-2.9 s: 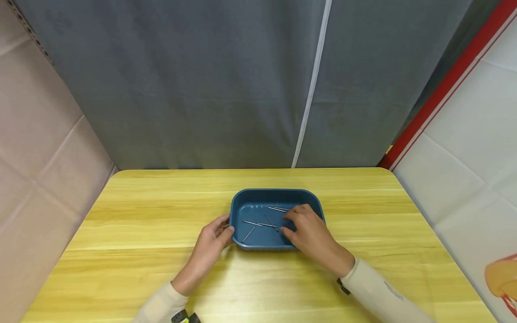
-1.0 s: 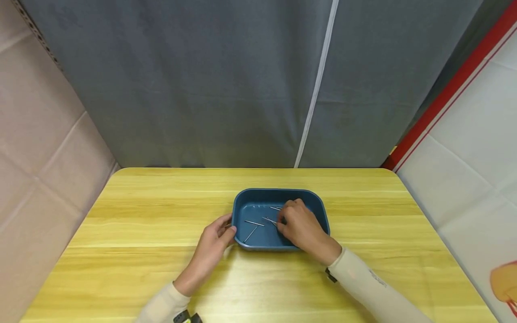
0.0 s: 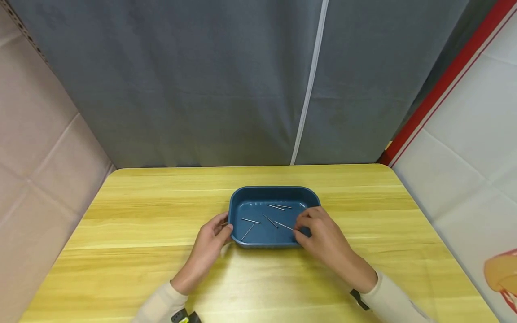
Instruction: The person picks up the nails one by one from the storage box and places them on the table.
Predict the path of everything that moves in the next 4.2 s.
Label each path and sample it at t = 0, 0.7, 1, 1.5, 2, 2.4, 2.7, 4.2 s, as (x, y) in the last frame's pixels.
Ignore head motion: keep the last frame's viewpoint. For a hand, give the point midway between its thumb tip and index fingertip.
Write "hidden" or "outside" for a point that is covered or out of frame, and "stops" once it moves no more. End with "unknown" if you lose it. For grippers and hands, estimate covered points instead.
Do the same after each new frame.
silver metal nail: (285, 226) (291, 238) (293, 244) (291, 258) (291, 266) (292, 272) stops
right hand: (296, 235) (303, 247) (304, 253) (302, 269) (301, 275) (302, 280) (302, 280) (301, 260)

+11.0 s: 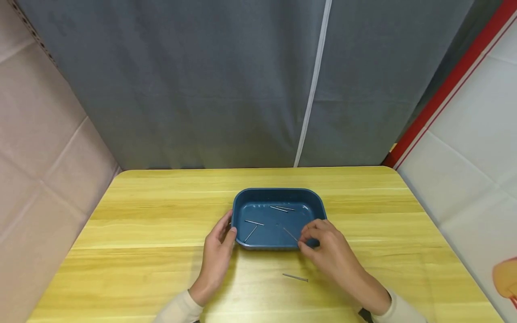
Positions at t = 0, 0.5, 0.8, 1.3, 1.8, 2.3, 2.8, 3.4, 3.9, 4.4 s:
silver metal nail: (291, 234) (295, 244) (296, 249) (299, 256) (303, 262) (303, 265) stops
right hand: (300, 247) (302, 256) (304, 261) (308, 268) (311, 272) (312, 276) (312, 276) (313, 276) (313, 277) (310, 272)

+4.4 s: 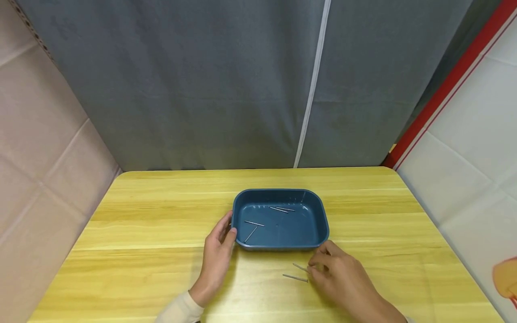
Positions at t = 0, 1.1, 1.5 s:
right hand: (310, 273) (297, 246) (289, 241)

